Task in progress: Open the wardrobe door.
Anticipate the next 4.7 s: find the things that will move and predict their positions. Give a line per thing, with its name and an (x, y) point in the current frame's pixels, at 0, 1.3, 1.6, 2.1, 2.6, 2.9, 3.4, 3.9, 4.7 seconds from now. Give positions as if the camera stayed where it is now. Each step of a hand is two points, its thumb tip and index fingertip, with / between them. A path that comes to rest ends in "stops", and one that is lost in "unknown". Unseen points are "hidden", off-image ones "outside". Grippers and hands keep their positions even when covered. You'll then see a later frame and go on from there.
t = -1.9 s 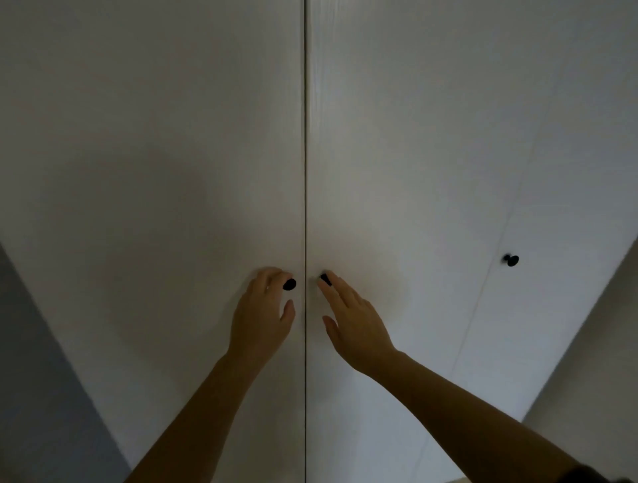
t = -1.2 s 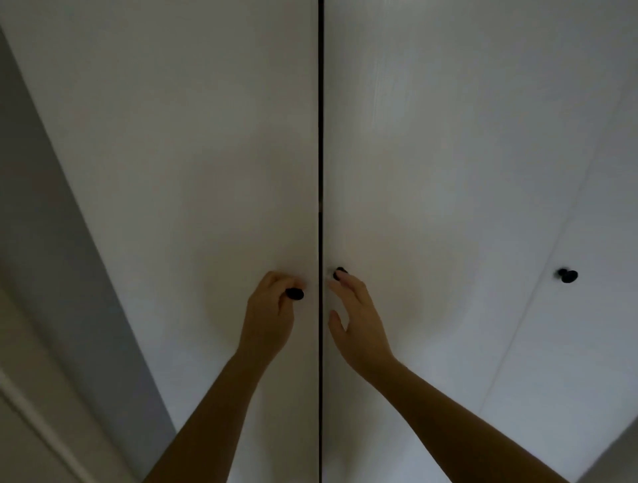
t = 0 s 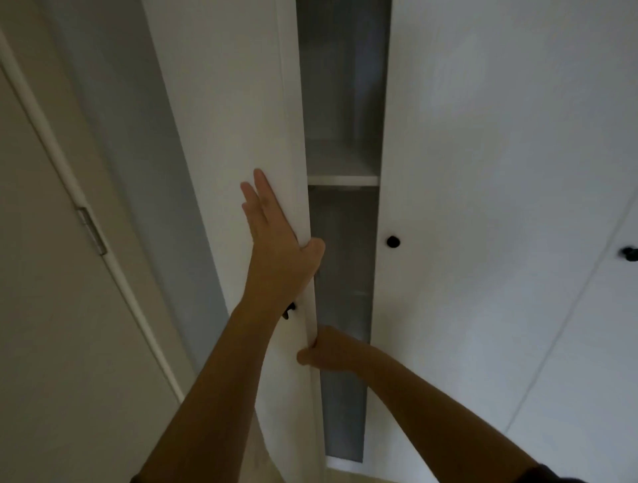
white wardrobe door with black knob: (244, 199) (171, 240) (173, 239) (137, 237) (137, 237) (137, 237) (137, 237) (137, 237) hidden
white wardrobe door with black knob: (498, 214) (498, 214) (498, 214) (498, 214) (498, 214) (485, 198) (477, 210) (506, 227) outside
left hand: (318, 231)/(255, 171) outside/(16, 288) (7, 298)/(3, 260) (119, 304)/(11, 267) (330, 253)/(305, 213) (374, 253)/(367, 226) (391, 283)/(386, 285) (420, 336)/(407, 344) outside/(584, 387)
right hand: (294, 358)/(296, 337) (53, 402)/(114, 360) (37, 412)/(107, 355) (266, 336)/(279, 292) (388, 260)/(391, 235) (390, 245)/(384, 241) (400, 252)/(385, 256) (416, 272)/(468, 234) (596, 340)/outside

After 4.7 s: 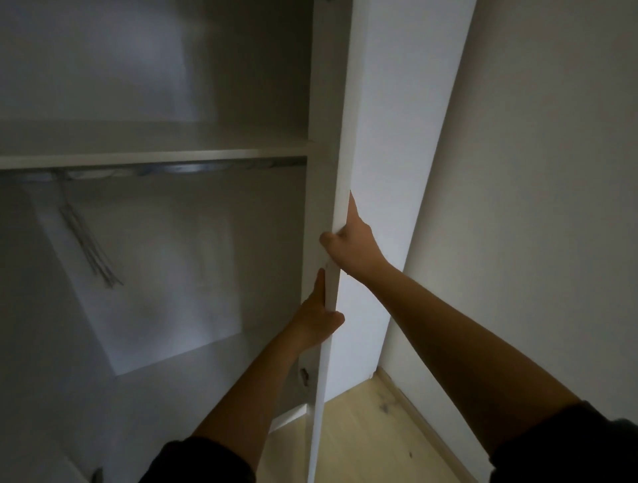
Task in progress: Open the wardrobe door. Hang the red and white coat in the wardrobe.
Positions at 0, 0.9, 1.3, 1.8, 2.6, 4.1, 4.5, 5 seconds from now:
white wardrobe door with black knob: (332, 194) (420, 184) (418, 188) (408, 188) (465, 382) hidden hidden hidden
left hand: (346, 310)/(329, 268) (438, 291)/(399, 263) (442, 288)/(402, 262) (425, 298)/(411, 265) outside unknown
right hand: (318, 230)/(338, 187) (440, 243)/(429, 224) (444, 245)/(434, 236) (451, 254)/(450, 240) outside unknown

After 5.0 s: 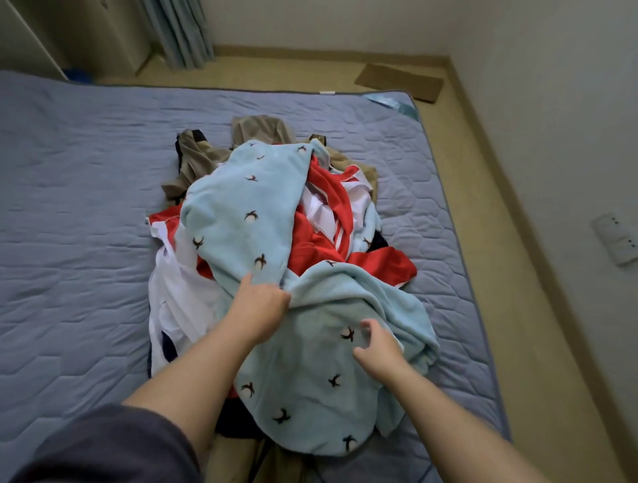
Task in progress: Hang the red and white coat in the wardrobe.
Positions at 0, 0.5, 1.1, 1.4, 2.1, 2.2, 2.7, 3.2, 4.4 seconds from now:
light blue fleece garment with bird print: (299, 299) (296, 296) (271, 253) (193, 247) outside outside outside stops
plain red garment: (309, 249) (309, 249) (309, 249) (309, 249) (309, 249) (309, 249) (309, 249) (309, 249) (263, 239)
left hand: (275, 298)/(282, 299) (292, 289)/(289, 292) outside unknown
right hand: (354, 348)/(359, 322) (364, 369)/(382, 329) (457, 223)/(461, 236) outside unknown

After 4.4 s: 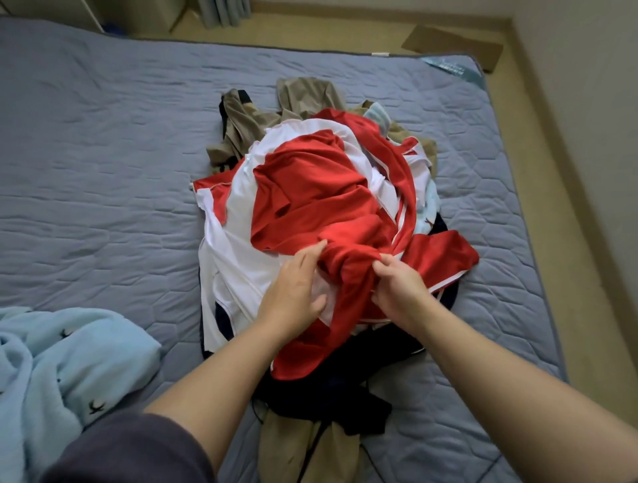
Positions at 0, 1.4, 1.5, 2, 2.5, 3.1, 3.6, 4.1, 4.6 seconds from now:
plain red garment: (324, 214) (97, 214) stops
red and white zip coat: (374, 199) (374, 199) (374, 199) (329, 231) (322, 225) (321, 223) (311, 185) (264, 83) (246, 60)
left hand: (323, 295)/(326, 243) (86, 251)/(61, 200) (136, 286)/(126, 229) (268, 369)/(291, 324) (299, 382)/(307, 339) (318, 347)/(282, 326) unknown
right hand: (365, 265)/(357, 256) (191, 253)/(193, 240) (231, 277)/(230, 267) (339, 354)/(320, 327) (355, 325)/(343, 322) (404, 291)/(375, 279) unknown

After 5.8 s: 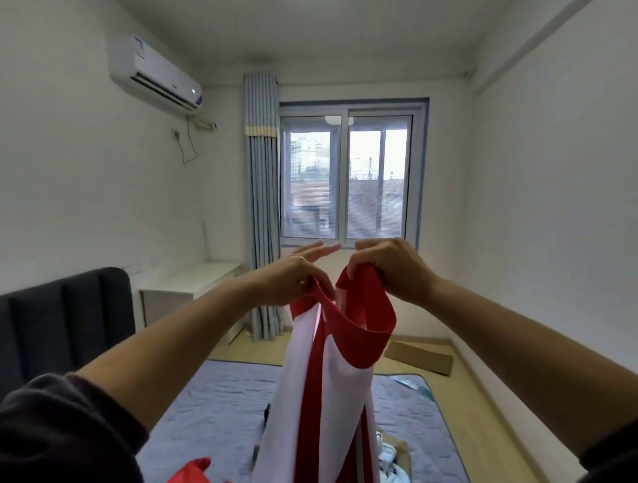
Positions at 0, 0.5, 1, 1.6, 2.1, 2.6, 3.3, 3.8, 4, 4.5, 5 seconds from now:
red and white zip coat: (329, 388) (354, 392) (329, 384) (319, 393) (330, 418) (343, 412) outside outside outside outside outside
left hand: (322, 291)/(336, 298) (341, 301)/(353, 305) (332, 279)/(333, 250) (328, 288)/(323, 297) (330, 277)/(327, 289) (303, 250)/(314, 257) outside outside outside outside outside
right hand: (350, 271)/(353, 276) (369, 267)/(368, 266) (350, 295)/(348, 261) (354, 262)/(360, 261) (340, 311)/(342, 319) (412, 270)/(397, 277) outside outside outside outside outside

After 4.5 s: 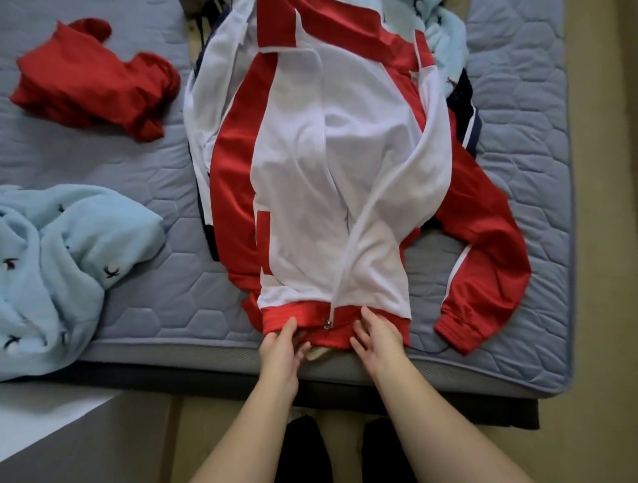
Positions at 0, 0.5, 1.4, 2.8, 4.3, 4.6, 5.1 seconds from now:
red and white zip coat: (334, 174) (368, 196) (396, 217) (382, 218) hidden (362, 132) (440, 59)
left hand: (294, 320)/(294, 320) (291, 311)/(298, 305) (351, 303)/(352, 309) (365, 306)/(364, 312) (312, 326)/(284, 306) (376, 296)/(364, 270) (375, 286)/(363, 291)
right hand: (360, 313)/(363, 313) (362, 315)/(360, 312) (371, 323)/(376, 315) (381, 313)/(387, 316) (369, 281)/(368, 289) (389, 262)/(390, 271) (427, 252)/(444, 258)

